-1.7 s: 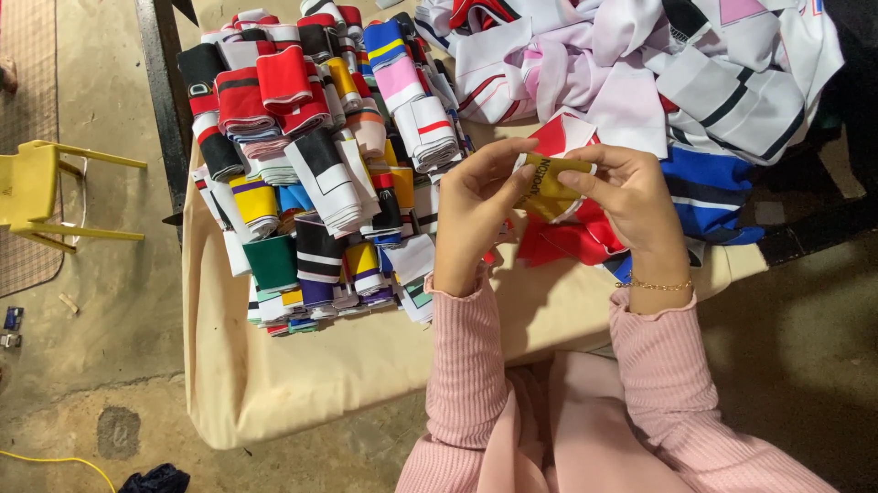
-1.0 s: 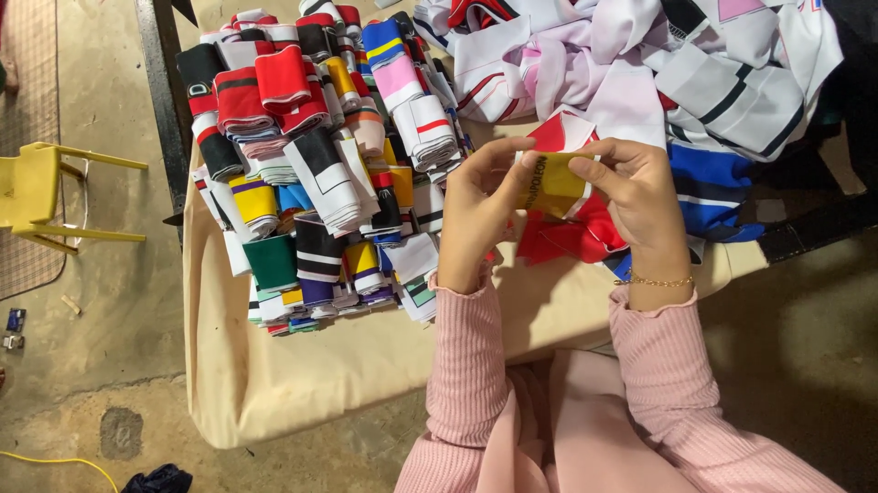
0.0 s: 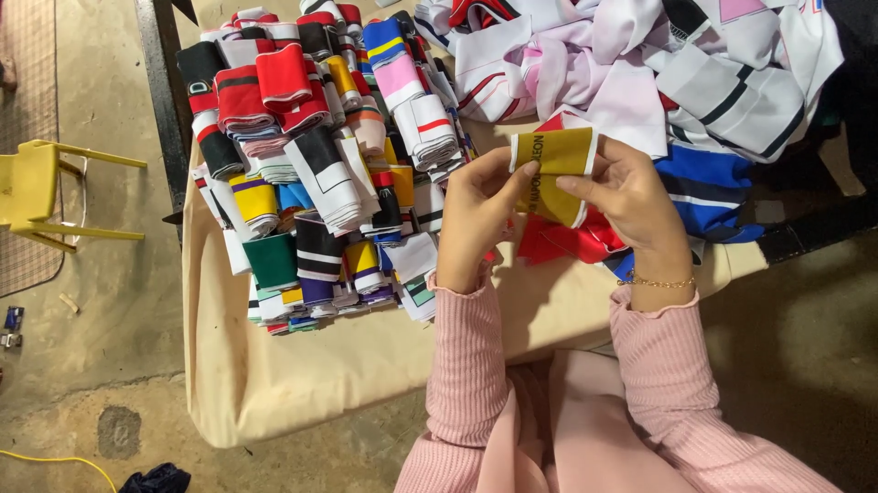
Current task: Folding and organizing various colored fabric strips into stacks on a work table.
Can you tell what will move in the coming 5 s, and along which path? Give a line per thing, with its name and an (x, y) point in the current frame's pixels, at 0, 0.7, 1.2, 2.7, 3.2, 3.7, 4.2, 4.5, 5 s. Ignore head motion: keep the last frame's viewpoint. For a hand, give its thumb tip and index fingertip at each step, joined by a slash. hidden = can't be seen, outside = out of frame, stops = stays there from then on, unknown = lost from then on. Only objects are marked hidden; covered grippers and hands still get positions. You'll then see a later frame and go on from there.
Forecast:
yellow NAPOLEON fabric strip: (554, 173) (555, 172) (551, 177) (547, 180) (544, 184) (531, 166) (478, 72) (413, 119) (415, 123)
left hand: (547, 164)/(543, 149) (532, 161)/(529, 155) (528, 154)/(525, 151) (537, 168)/(536, 159) (527, 158)/(536, 152) (514, 159)/(507, 129) (385, 185)/(371, 170) (380, 184)/(365, 171) (387, 174)/(372, 144)
right hand: (551, 179)/(550, 144) (556, 141)/(563, 171) (565, 155)/(559, 178) (553, 181)/(554, 161) (550, 193)/(560, 183) (549, 164)/(555, 142) (479, 37)/outside (402, 87)/(388, 57) (405, 99)/(392, 80)

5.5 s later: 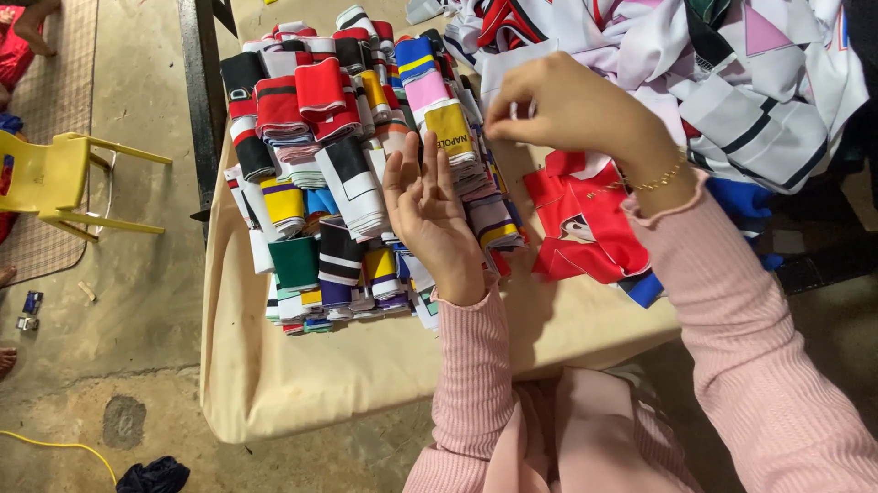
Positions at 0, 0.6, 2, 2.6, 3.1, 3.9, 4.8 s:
red fabric strip with white edging: (583, 246) (583, 246) (602, 253) (600, 248) (499, 346) (494, 346) (489, 345)
red fabric strip with pale underside: (569, 178) (582, 186) (622, 92) (566, 101) (576, 168) (616, 187) (616, 187)
left hand: (417, 180)/(399, 155) (538, 157)/(549, 133) (588, 267)/(570, 255) (556, 224)/(567, 239) (486, 331)/(494, 347) (484, 336)/(491, 352) (479, 331)/(484, 342)
right hand: (491, 135)/(493, 137) (570, 152)/(571, 149) (682, 3)/outside (555, 192)/(538, 161) (579, 163)/(594, 147) (553, 179)/(546, 136) (583, 102)/(605, 132)

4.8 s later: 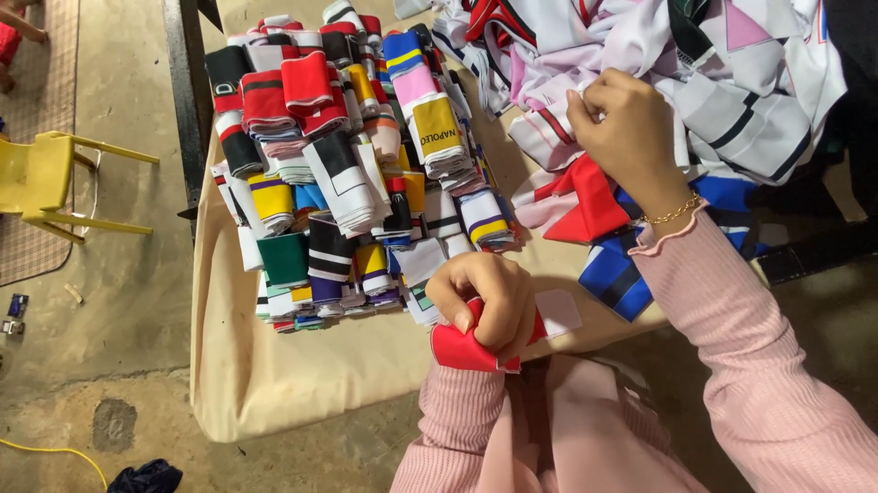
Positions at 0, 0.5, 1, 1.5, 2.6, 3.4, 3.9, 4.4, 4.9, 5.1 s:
red fabric strip with white edging: (480, 342) (532, 306) (541, 271) (582, 261) (569, 264) (585, 233) (583, 233) (581, 237) (578, 250) (576, 261)
white and pink fabric piece: (560, 79) (554, 108) (569, 130) stops
left hand: (470, 329)/(475, 340) (496, 270)/(501, 280) (532, 240)/(526, 240) (531, 220)/(539, 213) (551, 233)/(566, 234) (582, 246)/(581, 229) (569, 241)/(567, 238) (585, 265)/(578, 253) (577, 267)/(580, 267) (576, 274)/(572, 287)
right hand: (573, 96)/(595, 126) (550, 120)/(580, 138) (569, 285)/(558, 258) (606, 203)/(591, 216) (559, 268)/(557, 289) (605, 211)/(591, 219) (589, 221)/(589, 233) (609, 221)/(614, 196) (590, 224)/(580, 207) (580, 232)/(573, 220)

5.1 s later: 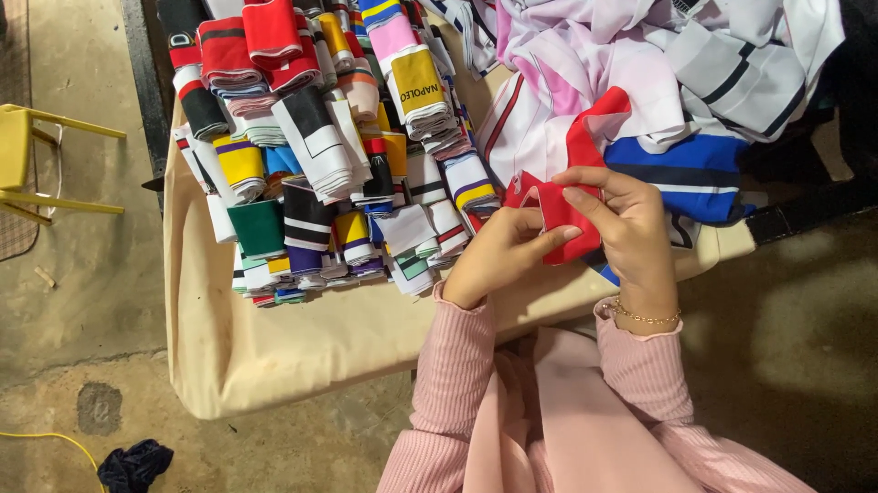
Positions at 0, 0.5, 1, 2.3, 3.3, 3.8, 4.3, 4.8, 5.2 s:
left hand: (564, 233)/(560, 248) (581, 240)/(571, 254) (567, 240)/(566, 249) (570, 263)/(565, 270) (584, 270)/(560, 269) (577, 257)/(569, 247) (568, 241)/(560, 248) (565, 224)/(565, 215) (567, 219)/(568, 213)
right hand: (568, 187)/(561, 175) (577, 190)/(556, 173) (580, 190)/(561, 173) (575, 192)/(561, 177) (590, 176)/(600, 125) (588, 185)/(587, 148) (582, 186)/(577, 155) (587, 184)/(579, 149) (587, 185)/(573, 143)

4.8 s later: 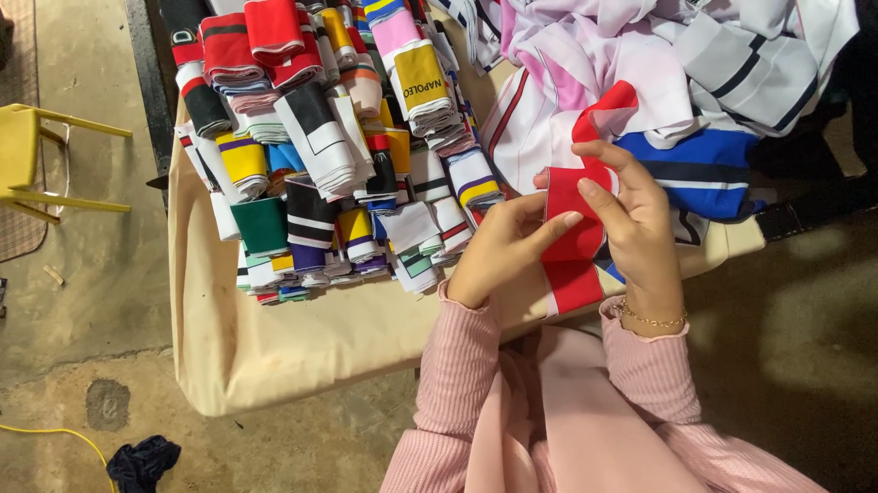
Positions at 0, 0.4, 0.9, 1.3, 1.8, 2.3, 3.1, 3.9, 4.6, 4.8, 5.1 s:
red fabric strip with white edging: (573, 226) (573, 224) (565, 220) (556, 206) (553, 205) (552, 204) (546, 206) (538, 213) stops
left hand: (569, 219)/(568, 210) (570, 214)/(572, 208) (562, 202)/(560, 195) (546, 199)/(532, 161) (527, 198)/(543, 161) (547, 194)/(544, 178) (535, 195)/(538, 167) (516, 179)/(531, 182) (530, 185)/(530, 169) stops
right hand: (590, 178)/(582, 143) (590, 178)/(576, 136) (581, 170)/(581, 131) (570, 150)/(577, 117) (573, 160)/(574, 130) (564, 166)/(571, 131) (555, 173)/(565, 148) (553, 176)/(548, 198) (548, 189)/(567, 142) (556, 190)/(549, 161) (551, 202)/(541, 168)

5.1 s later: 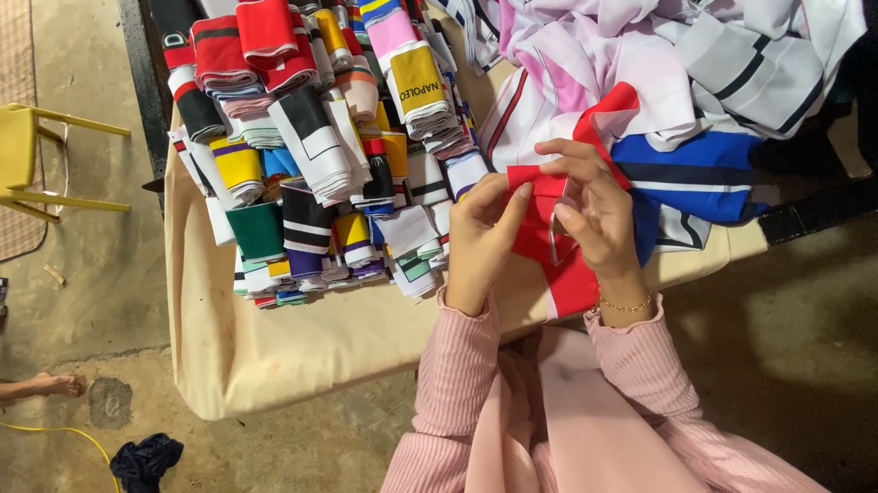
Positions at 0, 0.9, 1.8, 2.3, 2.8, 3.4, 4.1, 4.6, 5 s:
left hand: (528, 186)/(530, 174) (535, 192)/(543, 183) (535, 200)/(552, 180) (519, 184)/(533, 166) (521, 185)/(522, 173) (524, 191)/(520, 164) (517, 196)/(528, 172) (511, 181)/(517, 154) (531, 185)/(530, 170)
right hand: (552, 205)/(542, 170) (546, 179)/(545, 174) (560, 169)/(556, 162) (532, 193)/(530, 178) (578, 186)/(544, 181) (546, 186)/(551, 174) (565, 182)/(555, 193) (552, 183)/(549, 190) (560, 178)/(573, 181)

